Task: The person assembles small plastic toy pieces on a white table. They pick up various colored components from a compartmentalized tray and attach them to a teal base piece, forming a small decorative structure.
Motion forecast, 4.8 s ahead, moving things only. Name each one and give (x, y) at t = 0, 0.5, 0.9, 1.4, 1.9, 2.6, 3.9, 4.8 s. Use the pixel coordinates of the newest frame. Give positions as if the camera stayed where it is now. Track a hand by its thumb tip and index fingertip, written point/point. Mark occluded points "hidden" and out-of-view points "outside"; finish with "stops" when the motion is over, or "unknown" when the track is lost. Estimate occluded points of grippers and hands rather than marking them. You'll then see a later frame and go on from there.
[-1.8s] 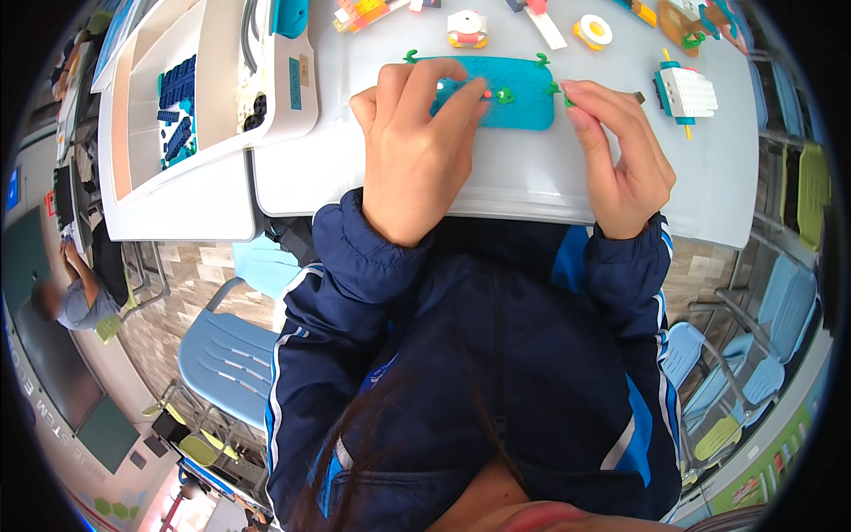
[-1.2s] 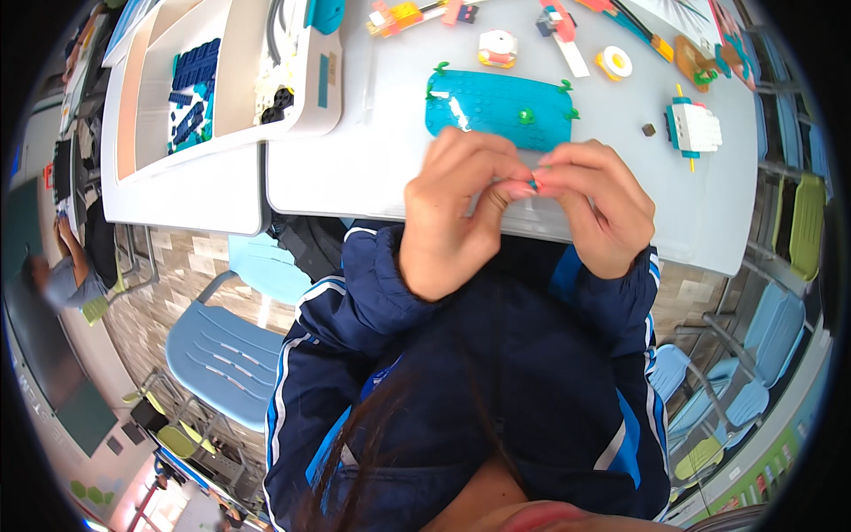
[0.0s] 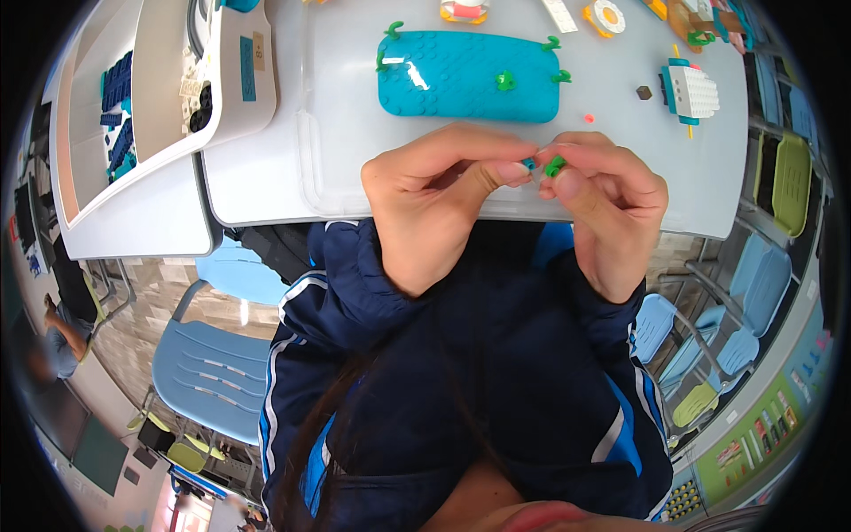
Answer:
green leaf piece: (555, 166) (551, 168) (553, 171) (563, 168) (587, 159) (599, 190) (560, 212) (570, 113)
small teal cone piece: (528, 165) (540, 169) (544, 172) (540, 168) (535, 143) (565, 196) hidden hidden
left hand: (513, 164)/(525, 146) (506, 163)/(527, 151) (496, 160)/(529, 154) (513, 169)/(527, 157) (505, 159)/(515, 133) (537, 182)/(557, 173) (533, 202)/(541, 198) (527, 148)/(544, 122)
right hand: (554, 184)/(559, 145) (548, 180)/(551, 149) (552, 182)/(552, 153) (562, 177)/(567, 155) (587, 166)/(592, 150) (594, 196)/(606, 178) (548, 213)/(562, 193) (584, 116)/(589, 100)

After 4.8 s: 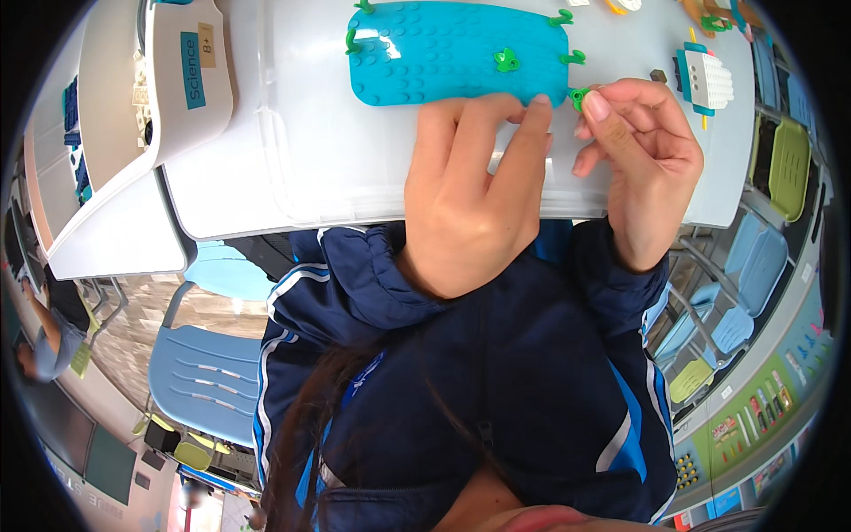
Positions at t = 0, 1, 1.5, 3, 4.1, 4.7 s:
green leaf piece: (580, 97) (598, 170) (581, 238) (567, 100) stops
small teal cone piece: hidden (585, 161) (571, 231) hidden (524, 145) (549, 167)
left hand: (530, 136)/(552, 108) (549, 167)/(565, 133) (548, 225)/(562, 210) (525, 164)/(512, 162) (511, 148)/(499, 144) (520, 167)/(515, 147)
right hand: (597, 102)/(602, 84) (597, 161)/(598, 128) (569, 205)/(573, 204) (579, 132)/(579, 108) (609, 126)/(626, 99) (565, 165)/(564, 147)

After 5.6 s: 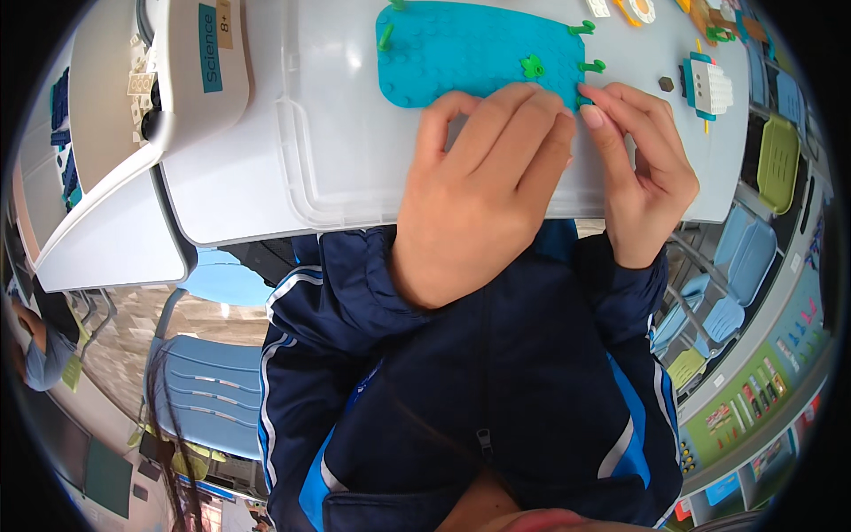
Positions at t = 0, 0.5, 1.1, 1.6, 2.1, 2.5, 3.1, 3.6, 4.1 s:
teal rounded baseplate: (481, 56) (484, 47) (483, 46) (482, 46) (482, 46) (482, 47) (482, 46) (504, 36) (504, 36)
tiny pink flower piece: (611, 89) (611, 89) (610, 103) (598, 98) (605, 101) (597, 99) (592, 98) (607, 80) (607, 80)
right hand: (586, 115)/(591, 90) (613, 101)/(621, 77) (606, 112)/(611, 87) (595, 109)/(601, 86) (599, 116)/(616, 93) (588, 115)/(603, 92) (596, 112)/(598, 101) (632, 112)/(645, 81) (710, 207)/(721, 196)

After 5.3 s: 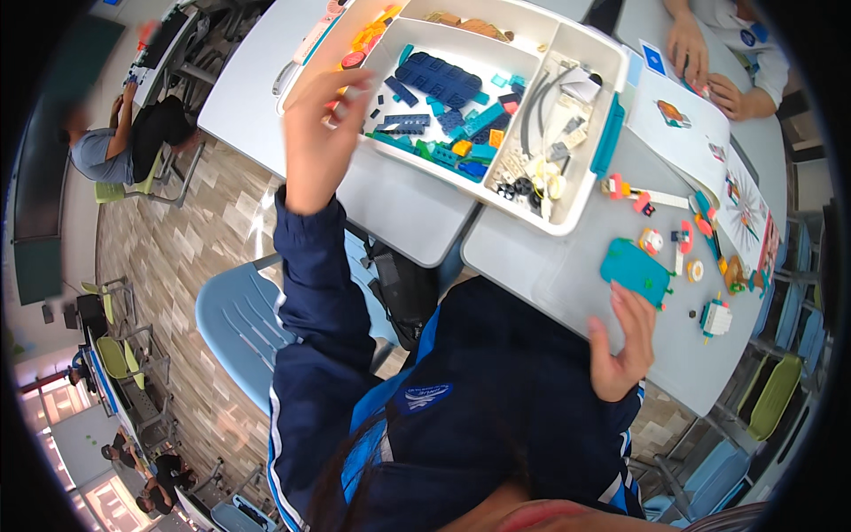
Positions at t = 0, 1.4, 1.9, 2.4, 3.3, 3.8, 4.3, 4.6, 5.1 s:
green leaf piece: hidden hidden (567, 269) (598, 265) stops
left hand: (364, 98)/(366, 76) (428, 138)/(439, 130) (546, 266)/(553, 248) (595, 265)/(593, 254) (588, 263)/(590, 255) (587, 261)/(587, 260) (592, 259)/(590, 256) (592, 281)/(601, 271) (599, 320)/(620, 304)
right hand: (599, 319)/(615, 299) (533, 270)/(531, 252) (574, 335)/(583, 319) (599, 325)/(615, 304) (583, 311)/(598, 272) (584, 304)/(602, 271) (622, 307)/(639, 281) (658, 299)/(661, 283) (651, 298)/(653, 292)

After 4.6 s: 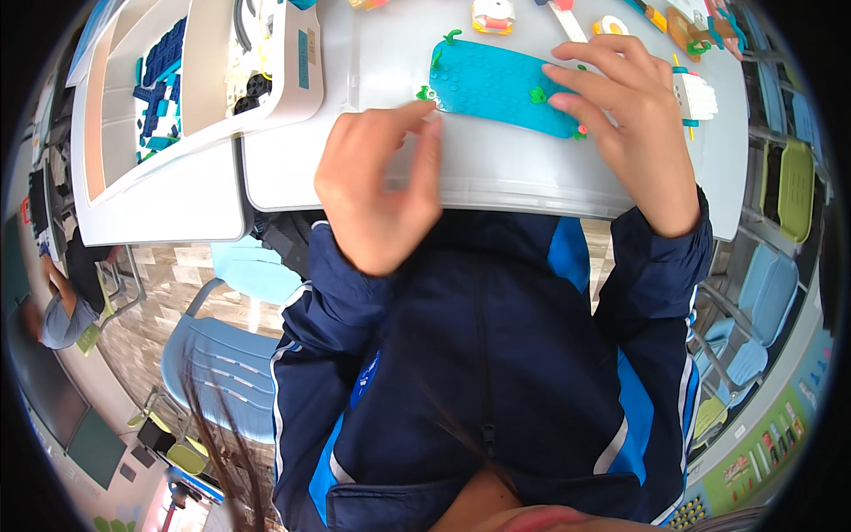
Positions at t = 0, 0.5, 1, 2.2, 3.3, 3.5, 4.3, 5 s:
teal rounded baseplate: (507, 86) (505, 90) (504, 105) (500, 105) (501, 107) (501, 108) (499, 113) (499, 103)
green leaf piece: (537, 96) (537, 99) (525, 69) (482, 64) (493, 67) (493, 67) (494, 66) (492, 58)
left hand: (429, 124)/(431, 102) (497, 168)/(511, 132) (479, 173)/(497, 144) (478, 173)/(499, 144) unknown
right hand: (573, 95)/(560, 69) (561, 100)/(556, 89) (544, 74)/(536, 58) (496, 57)/(495, 51) (501, 61)/(498, 57) (502, 61)/(499, 57) (497, 55)/(495, 46) (507, 57)/(507, 50)

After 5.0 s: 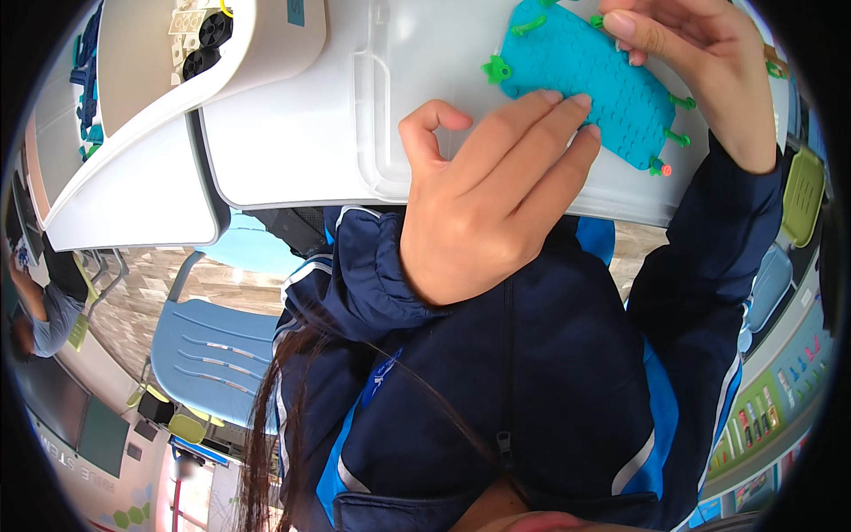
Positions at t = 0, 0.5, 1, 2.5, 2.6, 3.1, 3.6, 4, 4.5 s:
teal rounded baseplate: (593, 81) (590, 81) (584, 82) (618, 80) (613, 77) (622, 83) (638, 90) (633, 84) (622, 77)
white compartment tray: (146, 60) (146, 60) (146, 60) (146, 60) (146, 60) (184, 16) (158, 61) stops
green leaf piece: (598, 21) (590, 21) (581, 19) hidden hidden hidden hidden hidden hidden
left hand: (544, 161)/(571, 138) (547, 165)/(572, 138) (544, 166)/(565, 141) (32, 247)/(22, 237) unknown
right hand: (613, 25)/(613, 16) (613, 38)/(609, 16) (624, 45)/(615, 32) (572, 117)/(571, 90) (572, 118)/(571, 94) (584, 127)/(581, 102) (600, 126)/(601, 96) (596, 123)/(596, 95) (584, 119)/(576, 91)

